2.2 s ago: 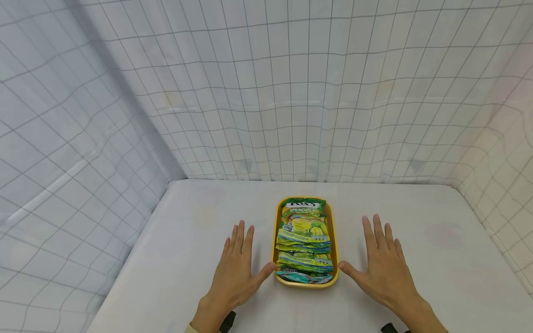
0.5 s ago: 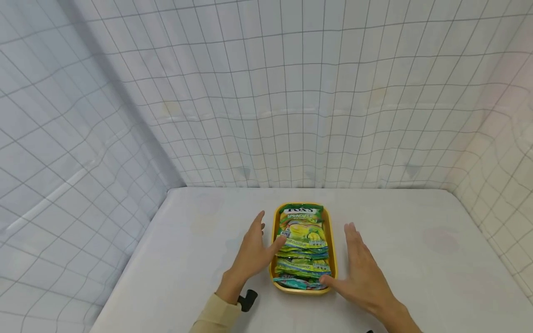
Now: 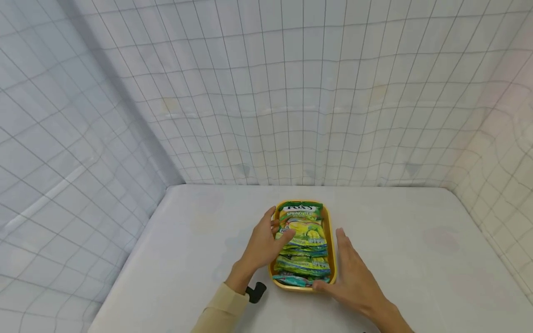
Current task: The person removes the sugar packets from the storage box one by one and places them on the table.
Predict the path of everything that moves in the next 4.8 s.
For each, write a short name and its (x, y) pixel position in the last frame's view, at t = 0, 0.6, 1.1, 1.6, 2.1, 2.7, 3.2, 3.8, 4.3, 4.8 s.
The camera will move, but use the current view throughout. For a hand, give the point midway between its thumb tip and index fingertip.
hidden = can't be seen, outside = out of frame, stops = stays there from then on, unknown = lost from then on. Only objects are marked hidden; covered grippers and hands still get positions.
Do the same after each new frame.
green Fox's candy packet: (301, 227) (301, 227) (303, 227) (304, 227) (305, 226) (307, 227) (306, 228) (286, 216) (264, 207) (251, 212)
left hand: (276, 217) (284, 217) (283, 218) (286, 220) (284, 217) (286, 217) (289, 218) (267, 210) (245, 204) (231, 207)

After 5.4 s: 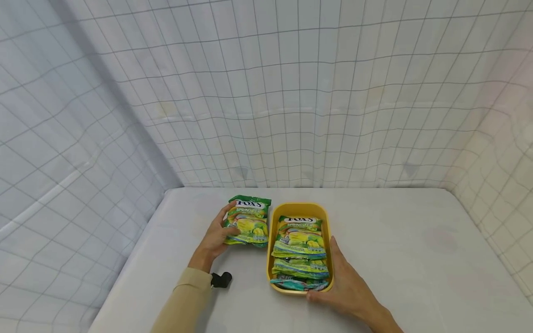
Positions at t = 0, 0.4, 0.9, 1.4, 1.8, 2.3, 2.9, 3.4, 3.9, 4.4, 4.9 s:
left hand: (230, 216) (235, 219) (234, 219) (230, 217) (226, 213) (232, 207) (244, 206) (253, 207) (267, 216) (277, 223) (284, 226)

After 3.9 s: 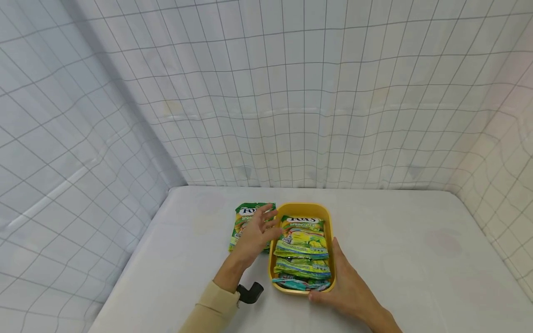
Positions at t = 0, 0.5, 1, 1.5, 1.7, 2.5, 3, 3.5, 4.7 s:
left hand: (269, 215) (279, 222) (286, 226) (286, 228) (286, 229) (286, 227) (290, 228) (291, 228) (284, 226)

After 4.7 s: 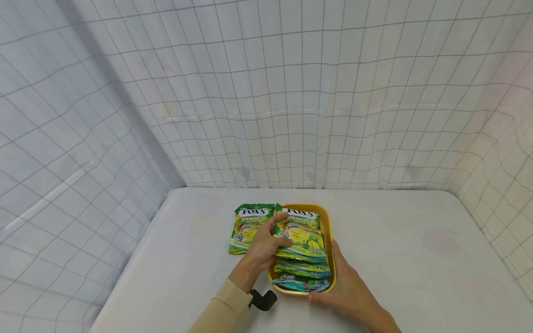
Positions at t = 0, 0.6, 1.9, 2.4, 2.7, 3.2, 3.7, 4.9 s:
green Fox's candy packet: (299, 233) (290, 228) (262, 218) (246, 212) (236, 212) (225, 213) (214, 218) (211, 226)
left hand: (283, 227) (273, 225) (245, 216) (228, 211) (219, 211) (209, 212) (198, 217) (195, 224)

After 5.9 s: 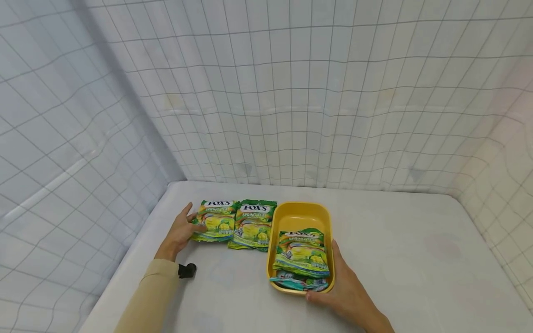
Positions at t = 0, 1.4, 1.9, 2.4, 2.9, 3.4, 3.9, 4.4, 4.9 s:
left hand: (191, 215) (211, 198) (220, 198) (238, 207) (249, 212) (264, 222) (270, 230) (278, 235) (284, 240)

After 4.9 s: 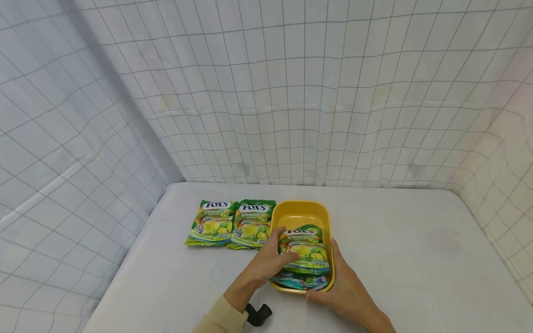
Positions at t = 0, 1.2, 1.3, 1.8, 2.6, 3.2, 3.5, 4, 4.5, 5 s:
green Fox's candy packet: (303, 250) (305, 245) (305, 245) (305, 243) (302, 243) (292, 241) (285, 241) (266, 239) (250, 240) (237, 247)
left hand: (283, 239) (289, 235) (290, 235) (295, 234) (289, 235) (275, 235) (267, 236) (248, 235) (233, 234) (220, 243)

